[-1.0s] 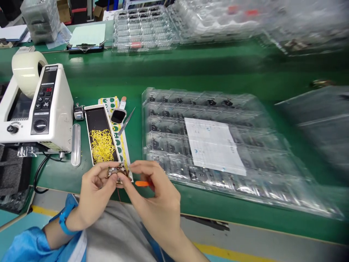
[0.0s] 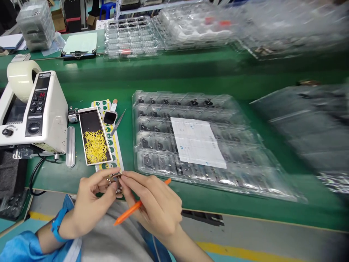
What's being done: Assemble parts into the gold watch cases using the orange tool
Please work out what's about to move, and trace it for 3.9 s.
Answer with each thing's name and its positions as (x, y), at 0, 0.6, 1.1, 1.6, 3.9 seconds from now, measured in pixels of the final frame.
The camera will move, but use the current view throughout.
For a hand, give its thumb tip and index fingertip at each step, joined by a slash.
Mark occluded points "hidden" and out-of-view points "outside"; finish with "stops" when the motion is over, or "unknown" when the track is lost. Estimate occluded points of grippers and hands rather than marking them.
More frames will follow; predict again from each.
gold watch case: (115, 182) (117, 184) (116, 180) (113, 194) hidden
left hand: (120, 184)/(123, 172) (116, 187)/(125, 177) (114, 186)/(122, 177) (114, 196)/(109, 191) (63, 174)/(60, 191)
right hand: (124, 180)/(120, 179) (124, 184)/(120, 183) (121, 183)/(116, 183) (124, 193)/(118, 196) unknown

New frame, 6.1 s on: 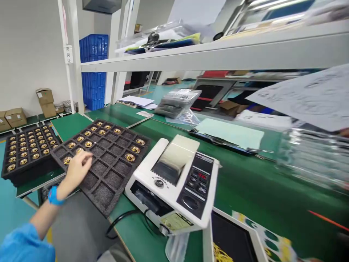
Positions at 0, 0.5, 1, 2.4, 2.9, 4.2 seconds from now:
gold watch case: (80, 151) (95, 140) hidden hidden outside outside
left hand: (92, 157)/(94, 157) (101, 138)/(96, 141) unknown

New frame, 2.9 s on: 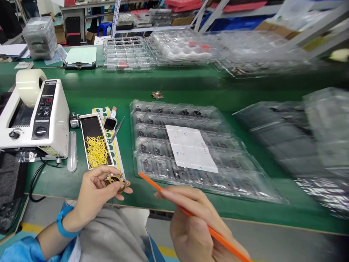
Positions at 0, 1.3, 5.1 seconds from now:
orange stick tool: (188, 213) (136, 193) hidden
gold watch case: (115, 181) (105, 176) hidden
left hand: (127, 182)/(119, 175) (105, 185)/(109, 165) unknown
right hand: (184, 211)/(157, 195) (113, 184)/(117, 197) unknown

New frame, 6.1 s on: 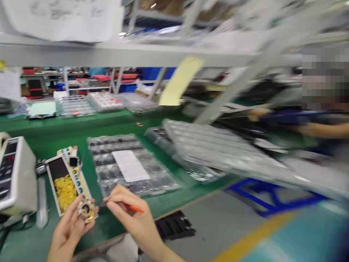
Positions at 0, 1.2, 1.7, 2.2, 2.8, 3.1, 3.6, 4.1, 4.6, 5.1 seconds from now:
orange stick tool: (132, 208) (97, 206) (96, 217) (90, 211) (100, 242) (102, 246) (100, 243) (103, 245) (101, 245) (101, 243)
gold watch case: hidden (75, 217) (75, 216) (76, 217) (75, 222) (77, 224) (77, 227) (80, 234) (78, 233) (80, 231)
right hand: (105, 200)/(103, 207) (79, 209)/(80, 219) (81, 210)/(80, 219) (79, 210)/(80, 219) (83, 222)/(75, 227) (87, 226)/(78, 228) (84, 225)/(78, 226) (87, 232)/(83, 233) (85, 228)/(82, 227) (85, 230)/(82, 229)

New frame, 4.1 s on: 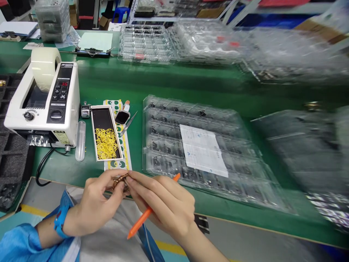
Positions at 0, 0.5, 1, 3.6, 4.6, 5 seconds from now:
orange stick tool: (153, 207) (147, 205) (148, 203) (153, 189) (164, 192) (161, 191)
gold watch case: (120, 182) (118, 180) (120, 179) (124, 188) (138, 193) (137, 191)
left hand: (122, 183)/(131, 173) (120, 181)/(128, 173) (121, 182)/(128, 173) (69, 149)/(69, 165) (133, 189)/(127, 202) (127, 186)/(126, 198)
right hand: (132, 186)/(125, 183) (128, 181)/(124, 178) (128, 182)/(125, 180) (133, 190)/(123, 195) (154, 192)/(141, 201) (154, 192)/(140, 203)

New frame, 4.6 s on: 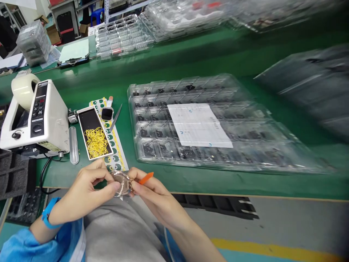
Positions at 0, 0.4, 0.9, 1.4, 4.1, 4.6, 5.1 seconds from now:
orange stick tool: (145, 179) (143, 179) (149, 182) (133, 179) hidden hidden (153, 191)
gold watch case: (122, 184) (123, 183) (127, 190) (122, 193) hidden hidden (149, 74)
gold watch case: hidden hidden hidden hidden outside outside (97, 162)
left hand: (117, 182)/(114, 194) (115, 180)/(114, 192) (124, 186)/(131, 187) (129, 205)/(126, 187) outside outside (103, 161)/(105, 145)
right hand: (132, 180)/(130, 193) (132, 180)/(129, 194) (137, 186)/(133, 198) (118, 185)/(121, 194) unknown

